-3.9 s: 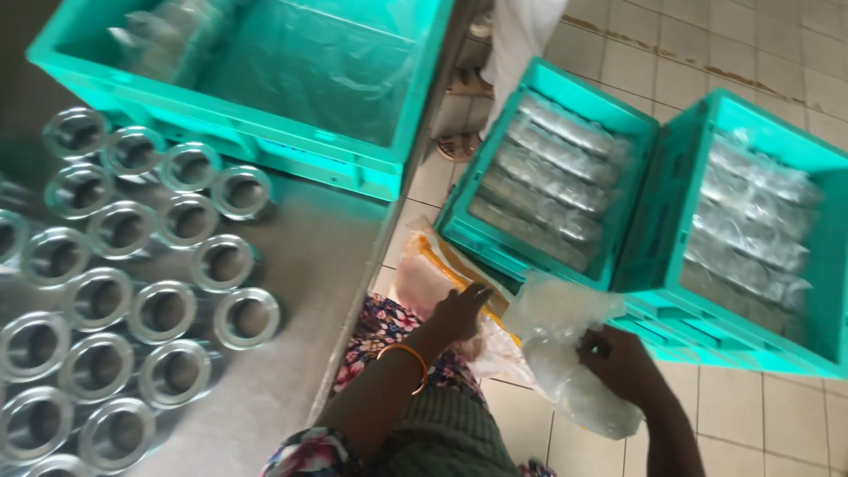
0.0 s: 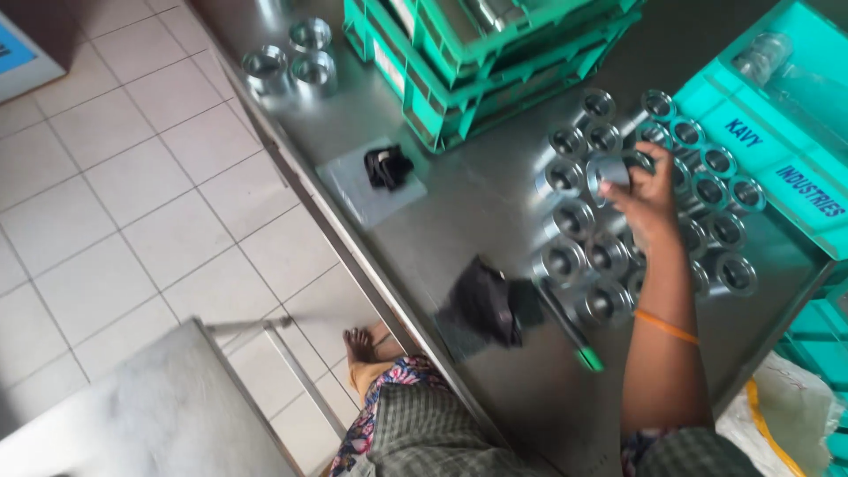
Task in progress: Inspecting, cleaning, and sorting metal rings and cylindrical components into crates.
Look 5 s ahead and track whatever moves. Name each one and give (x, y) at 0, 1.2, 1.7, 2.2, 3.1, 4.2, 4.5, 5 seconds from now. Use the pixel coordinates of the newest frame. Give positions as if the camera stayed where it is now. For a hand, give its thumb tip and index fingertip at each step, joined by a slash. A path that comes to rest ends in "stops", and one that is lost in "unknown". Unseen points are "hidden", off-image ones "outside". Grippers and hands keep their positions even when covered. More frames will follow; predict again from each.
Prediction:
stacked pair of metal rings: (607, 176) (422, 166) (310, 110) (247, 0) (466, 21) outside stops
shiny metal ring: hidden outside outside outside (310, 72) outside outside outside
right hand: (601, 183)/(636, 143) (398, 181)/(429, 116) (295, 111)/(301, 54) outside (302, 89)/(312, 91) outside outside outside

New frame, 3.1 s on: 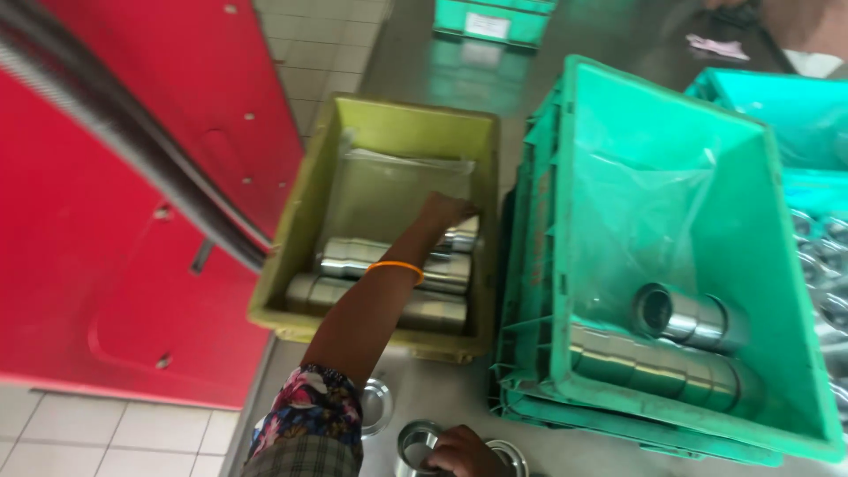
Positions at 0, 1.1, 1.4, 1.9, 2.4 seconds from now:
shiny metal ring: (419, 447) (387, 422) (407, 259) (414, 205) (436, 221)
shiny metal ring: (371, 405) (381, 386) (335, 230) hidden hidden
left hand: (474, 209)/(460, 197) (352, 400)/(369, 391) (353, 241)/(325, 208) (337, 235)/(327, 206) (326, 246)/(316, 246)
right hand: (431, 475)/(435, 460) (373, 459)/(372, 417) (375, 282)/(391, 272) (395, 206)/(410, 208) (413, 232)/(429, 228)

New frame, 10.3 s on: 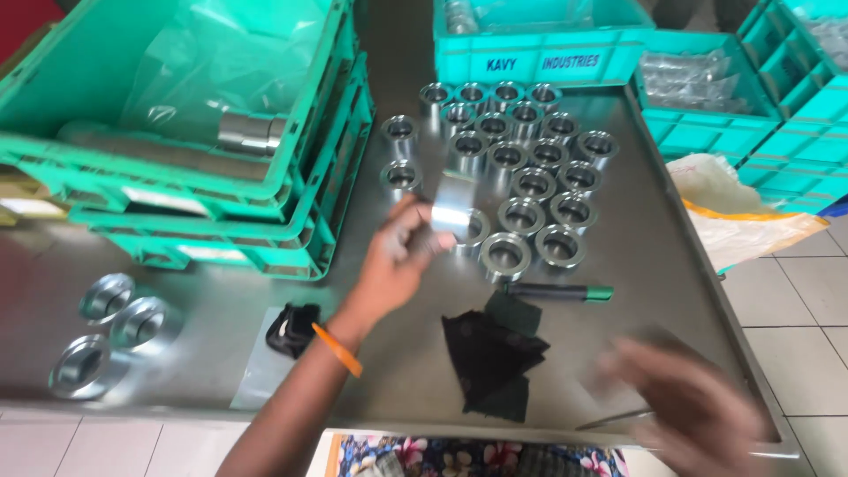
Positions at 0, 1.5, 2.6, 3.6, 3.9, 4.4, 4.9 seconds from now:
shiny metal ring: (453, 205) (358, 398) (370, 401) (368, 401) (366, 403) (361, 401) outside
left hand: (453, 238)/(452, 225) (410, 471)/(391, 417) (399, 462)/(389, 428) (396, 459)/(395, 421) (392, 460)/(391, 418) (389, 474)/(388, 423) (23, 313)/(17, 322)

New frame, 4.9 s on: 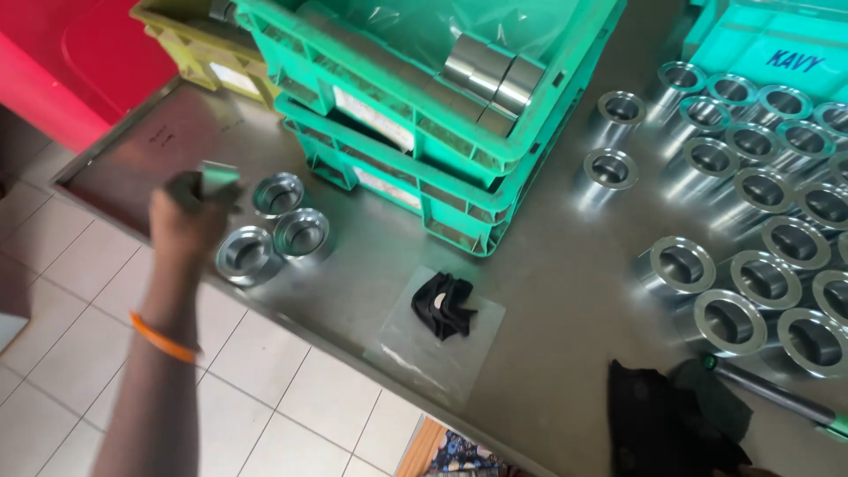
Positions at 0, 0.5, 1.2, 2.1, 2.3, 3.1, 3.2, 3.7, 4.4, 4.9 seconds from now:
shiny metal ring: (216, 183) (265, 124) (264, 142) stops
shiny metal ring: (680, 269) (680, 269) (680, 269) (680, 269) (680, 269) (680, 269) (690, 267) (655, 328) (731, 337) (742, 338)
left hand: (238, 185)/(229, 190) (300, 149)/(270, 128) (435, 281)/(370, 248) outside (809, 423)/(845, 431) (737, 381)/(729, 345) (696, 335)/(712, 285) (684, 334)/(675, 316) (771, 375)/(777, 347) (777, 379)/(784, 342)
right hand: (778, 454)/(776, 431) (749, 472)/(758, 465) outside unknown

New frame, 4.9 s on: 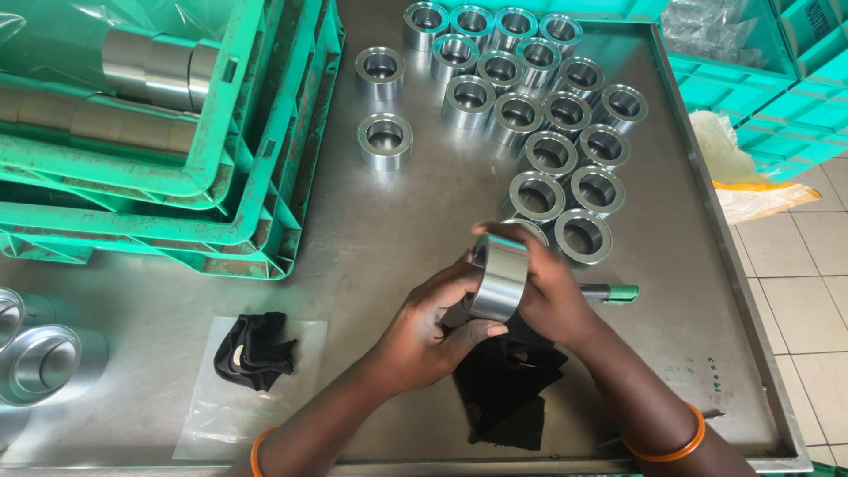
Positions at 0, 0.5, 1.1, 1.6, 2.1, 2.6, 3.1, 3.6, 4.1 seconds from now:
shiny metal ring: (498, 277) (494, 280) (422, 268) (409, 296) (376, 267) (345, 268) stops
shiny metal ring: (526, 236) (526, 236) (526, 236) (526, 236) (501, 232) (474, 224) (491, 283) stops
left hand: (502, 331)/(497, 291) (498, 332)/(489, 295) (372, 230)/(430, 221) (401, 257)/(419, 204) (410, 284)/(388, 212) (441, 263)/(429, 218) (501, 331)/(498, 303) (509, 335)/(501, 301) (508, 337)/(500, 297)
right hand: (494, 275)/(481, 232) (480, 286)/(466, 245) (437, 319)/(435, 266) (456, 369)/(427, 342) (478, 278)/(493, 202) (480, 256)/(464, 211) (486, 285)/(469, 255) (498, 282)/(486, 244) (491, 299)/(480, 285)

